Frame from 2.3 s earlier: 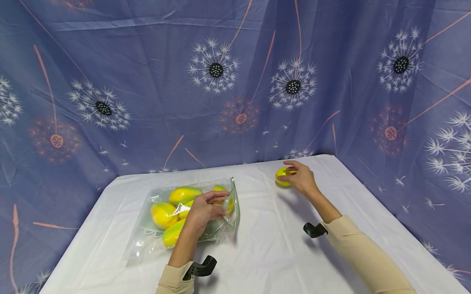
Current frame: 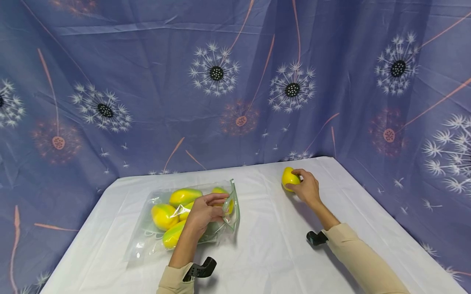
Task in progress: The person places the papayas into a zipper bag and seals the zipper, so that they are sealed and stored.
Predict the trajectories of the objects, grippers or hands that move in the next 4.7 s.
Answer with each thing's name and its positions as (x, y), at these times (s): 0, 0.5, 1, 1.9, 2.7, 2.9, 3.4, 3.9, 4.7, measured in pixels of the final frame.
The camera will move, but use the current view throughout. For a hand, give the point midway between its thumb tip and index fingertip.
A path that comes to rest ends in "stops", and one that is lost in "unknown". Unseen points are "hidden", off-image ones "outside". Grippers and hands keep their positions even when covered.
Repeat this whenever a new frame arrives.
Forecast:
yellow-green papaya: (291, 180) (291, 180) (292, 180) (270, 187) (256, 199) (254, 203) (250, 209) (246, 210) (239, 212)
right hand: (292, 179) (294, 179) (295, 178) (275, 184) (262, 196) (260, 198) (257, 203) (253, 205) (245, 205)

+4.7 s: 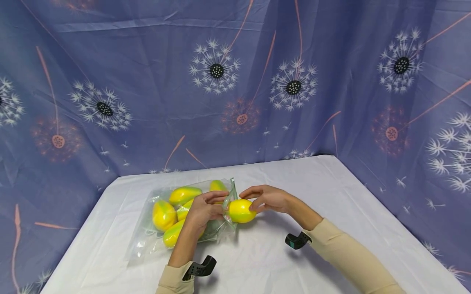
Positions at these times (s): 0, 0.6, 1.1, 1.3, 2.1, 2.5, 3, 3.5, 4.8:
yellow-green papaya: (240, 211) (236, 212) (233, 212) (232, 213) (227, 216) (225, 218) (222, 220) (219, 223) (217, 224)
right hand: (246, 204) (243, 204) (240, 206) (239, 207) (234, 209) (234, 210) (235, 212) (234, 215) (243, 203)

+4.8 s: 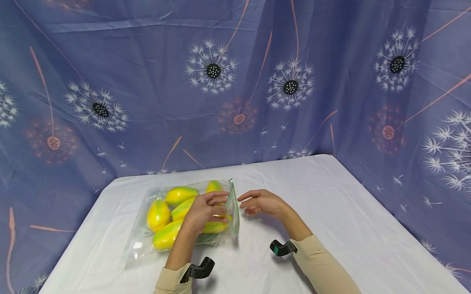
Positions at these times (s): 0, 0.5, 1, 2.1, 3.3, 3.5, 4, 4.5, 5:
left hand: (227, 203) (229, 204) (230, 203) (235, 204) (232, 172) (231, 172) (230, 178) stops
right hand: (241, 204) (241, 201) (242, 201) (243, 202) (248, 201) (248, 201) (247, 201) (249, 193) (239, 182)

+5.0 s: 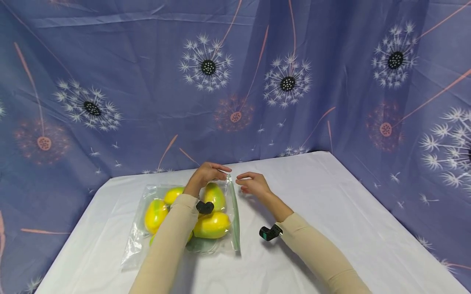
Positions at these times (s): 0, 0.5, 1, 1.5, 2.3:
left hand: (227, 175) (227, 175) (227, 174) (223, 171) (220, 167)
right hand: (236, 181) (230, 179) (230, 179) (229, 188) (233, 219)

